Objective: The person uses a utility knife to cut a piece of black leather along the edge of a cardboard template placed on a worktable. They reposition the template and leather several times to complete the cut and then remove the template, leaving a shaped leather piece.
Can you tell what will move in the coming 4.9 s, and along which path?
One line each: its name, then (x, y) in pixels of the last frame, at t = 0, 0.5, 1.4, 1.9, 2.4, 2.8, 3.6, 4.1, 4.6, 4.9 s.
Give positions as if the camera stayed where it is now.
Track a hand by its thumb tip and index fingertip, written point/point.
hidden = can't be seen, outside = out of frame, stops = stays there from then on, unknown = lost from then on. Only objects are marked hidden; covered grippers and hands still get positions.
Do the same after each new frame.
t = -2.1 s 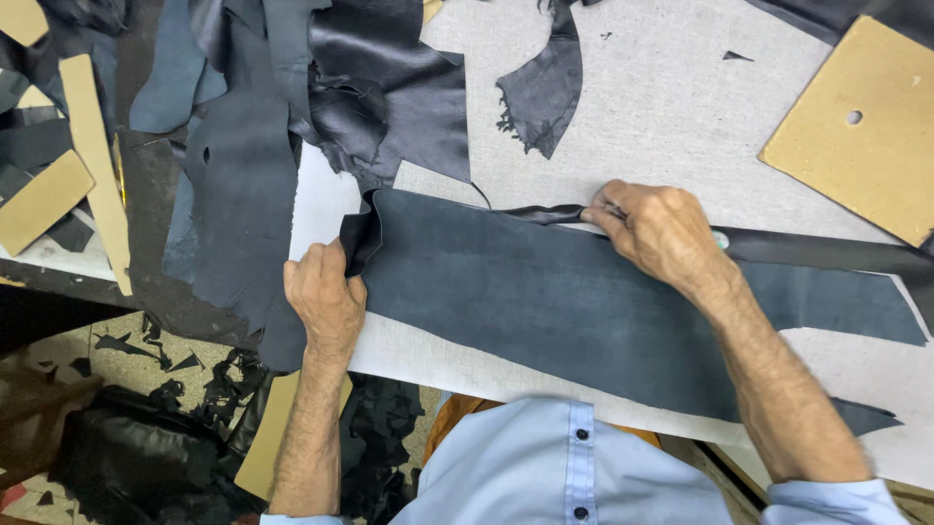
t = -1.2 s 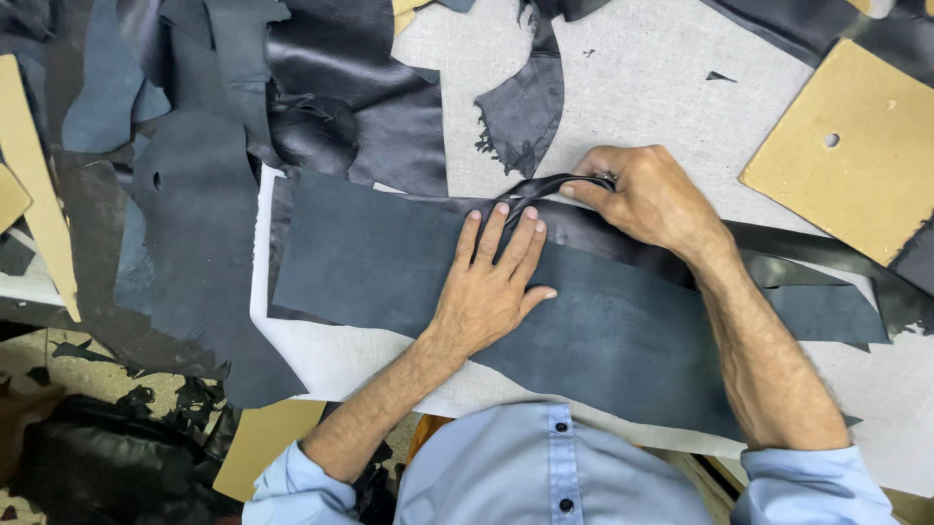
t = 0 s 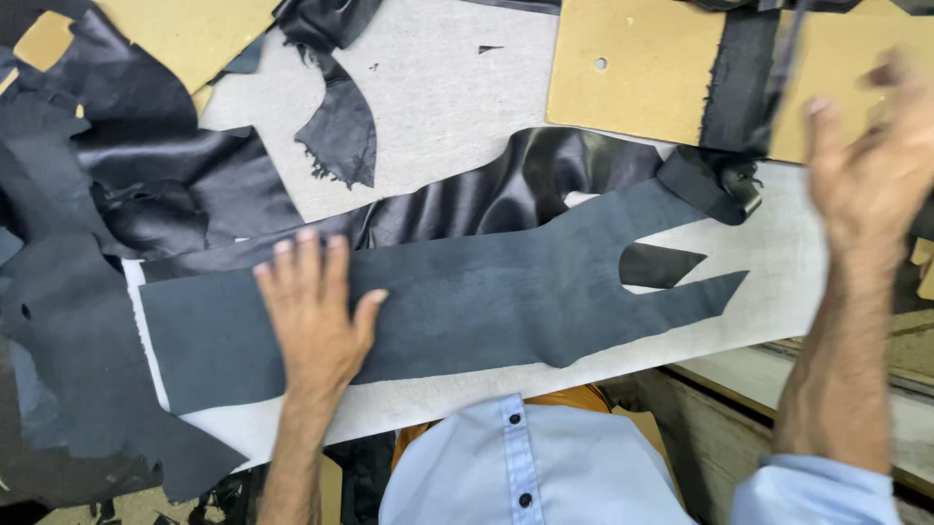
long dark leather piece with forked end: (452, 292) (443, 295) (241, 306) (231, 299) (226, 296) (440, 290) (480, 243) (542, 98) (549, 165) (569, 165)
teal utility knife: hidden hidden (624, 164) (576, 291) (640, 320) (701, 347) hidden hidden (674, 260) (703, 236)
left hand: (374, 295)/(329, 245) (231, 330)/(133, 327) outside outside outside (389, 294)/(366, 238) (499, 350)/(461, 317) (333, 370)/(288, 335) (455, 349)/(426, 324) (554, 337)/(503, 275)
right hand: (793, 118)/(818, 98) (574, 234)/(588, 197) (571, 189)/(588, 165) (480, 291)/(469, 258) (525, 287)/(520, 255) (665, 312)/(675, 293) (452, 275)/(467, 276) (655, 7)/(652, 41) (657, 176)/(652, 182) (672, 149)/(687, 105)

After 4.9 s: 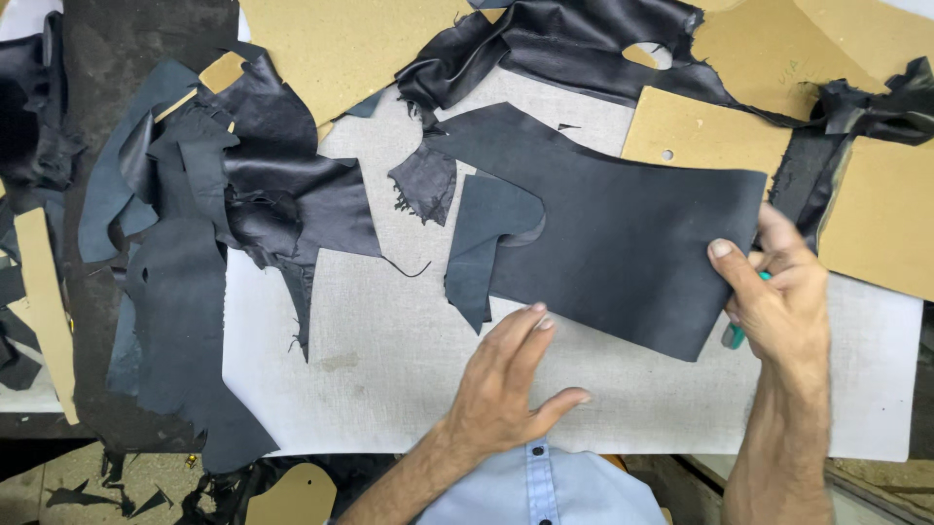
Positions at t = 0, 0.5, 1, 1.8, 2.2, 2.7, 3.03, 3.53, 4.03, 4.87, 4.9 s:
long dark leather piece with forked end: (620, 241) (620, 260) (581, 235) (615, 224) (614, 224) (617, 225) (614, 224) (611, 224) (711, 213) (770, 225) (764, 229)
teal utility knife: (740, 328) (901, 220) hidden hidden hidden (569, 287) (570, 290) (559, 286) hidden hidden hidden
left hand: (580, 395)/(544, 327) (473, 291)/(496, 255) (488, 210)/(487, 181) (477, 199)/(457, 179) (469, 194)/(458, 187) (473, 198)/(469, 189) (473, 195)/(467, 192) (473, 192)/(462, 185) (468, 191)/(458, 185) (490, 185)/(463, 140) (512, 202)/(487, 149)
right hand: (719, 243)/(738, 207) (725, 202)/(716, 156) (709, 211)/(722, 220) (728, 241)/(737, 241) (724, 251)/(757, 237) (476, 250)/(520, 225) (483, 247)/(518, 229) (491, 240)/(509, 231) (915, 159)/outside outside outside

